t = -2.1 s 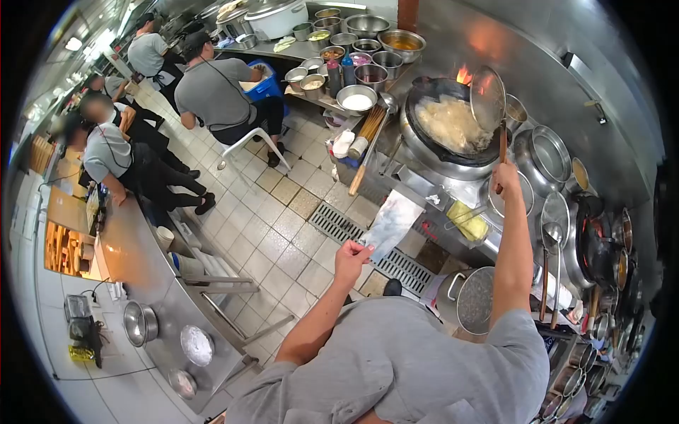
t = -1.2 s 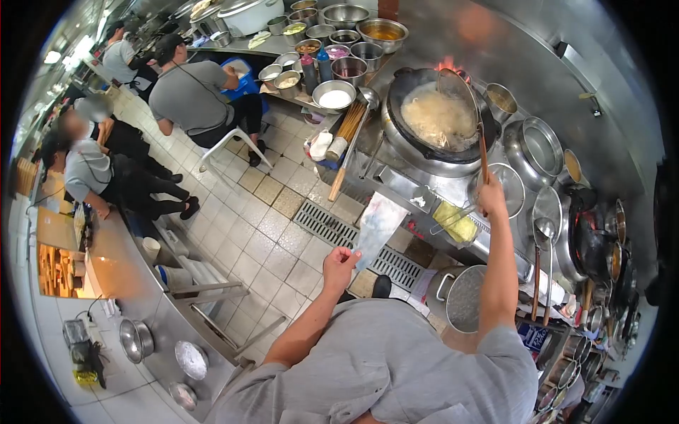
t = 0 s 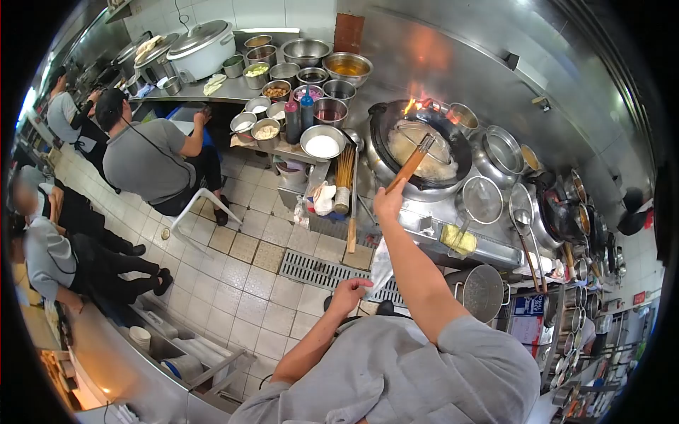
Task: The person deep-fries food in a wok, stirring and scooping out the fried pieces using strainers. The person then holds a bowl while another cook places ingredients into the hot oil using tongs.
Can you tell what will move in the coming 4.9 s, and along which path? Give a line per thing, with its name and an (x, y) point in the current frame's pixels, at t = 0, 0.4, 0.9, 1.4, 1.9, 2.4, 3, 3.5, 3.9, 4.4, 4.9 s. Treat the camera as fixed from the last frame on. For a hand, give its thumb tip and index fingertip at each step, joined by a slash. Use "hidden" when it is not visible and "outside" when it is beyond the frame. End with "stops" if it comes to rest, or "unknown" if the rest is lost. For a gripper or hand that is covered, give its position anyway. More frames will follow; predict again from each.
stained white towel: (380, 267) (380, 269) (397, 258) (399, 264) (401, 260) (396, 262) (388, 258) (391, 246) stops
left hand: (364, 292)/(371, 285) (364, 298)/(369, 288) (391, 280)/(384, 285) (417, 283)/(418, 286) (432, 282)/(436, 282) (422, 277)/(425, 277) (404, 295)/(404, 303) (380, 368)/(379, 372) (399, 392)/(402, 393) (407, 397)/(407, 396) (411, 389)/(408, 388)
right hand: (382, 190)/(407, 180) (372, 203)/(391, 188) (442, 330)/(442, 329) (416, 283)/(412, 291) (411, 266)/(401, 277) (393, 259)/(385, 264) (395, 282)/(394, 283) (426, 330)/(425, 328) (450, 317)/(451, 317) (426, 306)/(426, 312) (369, 206)/(367, 205)

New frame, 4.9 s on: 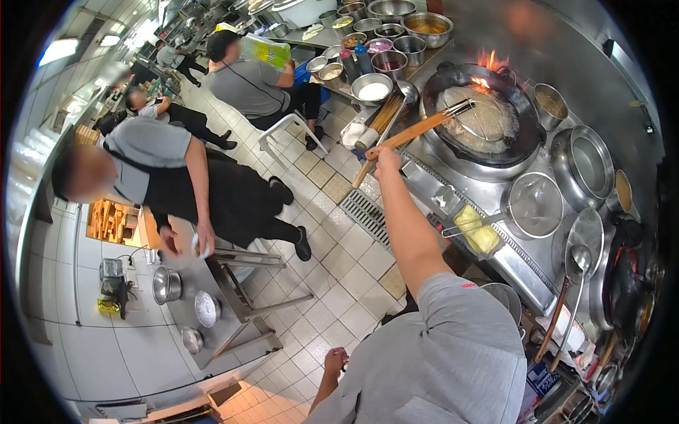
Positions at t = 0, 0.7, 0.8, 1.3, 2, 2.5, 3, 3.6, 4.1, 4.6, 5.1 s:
large mesh strainer with wooden handle: (453, 113) (505, 116) (516, 118) (478, 129) (506, 94) (492, 127) (465, 111) (505, 119) (502, 118) (493, 106) (465, 115)
left hand: (342, 350)/(343, 349) (353, 346)/(354, 346) (355, 341)/(355, 341) (366, 338)/(364, 337) (338, 345)/(339, 342) (317, 302)/(318, 301) (286, 286)/(287, 284) (295, 271)/(296, 268) (296, 280)/(297, 279) (294, 274)/(294, 273) (291, 287)/(293, 286)
right hand: (377, 148)/(378, 148) (487, 194)/(492, 191) (497, 200)/(500, 193) (491, 235)/(490, 216) (504, 162)/(504, 154) (469, 221)/(473, 206) (426, 195)/(434, 182) (465, 190)/(467, 186) (461, 184)/(461, 185) (459, 151)/(478, 137) (398, 152)/(427, 147)

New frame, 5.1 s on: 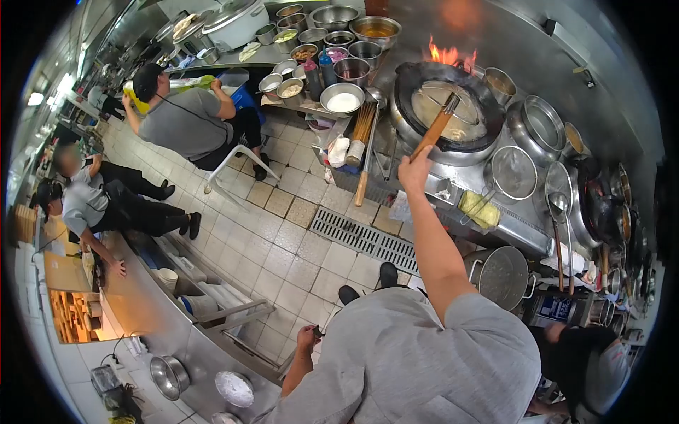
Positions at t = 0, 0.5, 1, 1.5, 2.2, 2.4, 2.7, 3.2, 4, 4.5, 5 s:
stained white towel: (400, 208) (400, 208) (400, 208) (408, 222) (401, 224) (401, 221) (407, 209) stops
left hand: (315, 328)/(315, 327) (314, 323)/(314, 321) (313, 327)/(312, 326) (321, 302)/(321, 300) (366, 270)/(361, 271) (344, 283)/(341, 288) (296, 290)/(302, 297) (236, 231)/(243, 243) (222, 231)/(223, 232) (206, 211)/(206, 211) (244, 211)/(245, 213)
right hand: (406, 158)/(433, 147) (392, 166)/(419, 154) (417, 232)/(419, 226) (396, 251)/(402, 255) (374, 257)/(369, 264) (381, 254)/(375, 260) (369, 282)/(372, 279) (301, 245)/(303, 247) (305, 242)/(310, 245) (248, 291)/(250, 295) (246, 266)/(248, 270)

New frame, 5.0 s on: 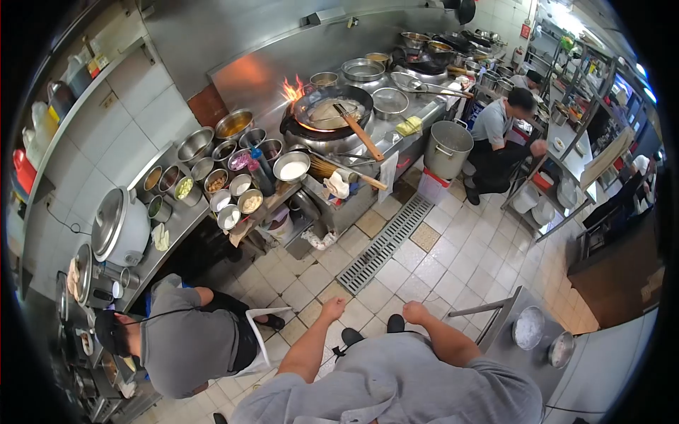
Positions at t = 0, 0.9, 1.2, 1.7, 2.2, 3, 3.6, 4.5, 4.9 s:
left hand: (344, 302)/(344, 306) (355, 345)/(355, 346) (352, 346)/(350, 347) (346, 345)/(345, 350) (347, 347)/(348, 352) (341, 345)/(343, 345) (337, 351)/(341, 350) stops
right hand: (404, 313)/(407, 315) (429, 315)/(427, 313) (439, 327)/(438, 325) (440, 331)/(440, 334) (434, 326)/(435, 325) stops

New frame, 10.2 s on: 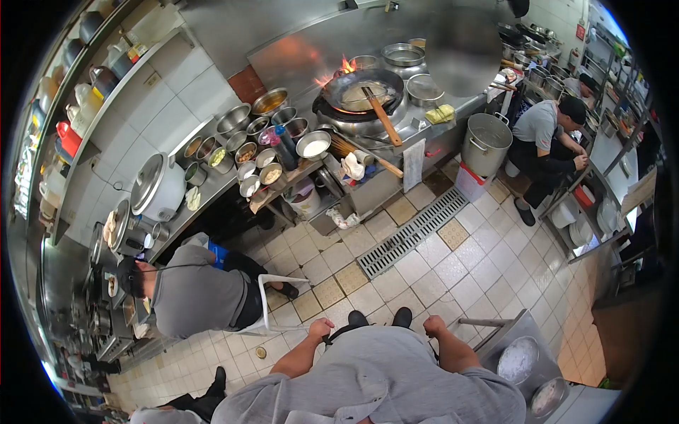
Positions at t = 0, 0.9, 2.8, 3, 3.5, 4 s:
left hand: (326, 330)/(332, 328) (332, 327)/(337, 324) (435, 253)/(436, 249) (454, 245)/(455, 242) (460, 234)/(459, 232) (454, 246)/(453, 243)
right hand: (430, 334)/(431, 331) (435, 331)/(435, 328) (444, 153)/(437, 148) (443, 152)/(436, 149) (446, 151)/(442, 152) (446, 149)/(443, 152)

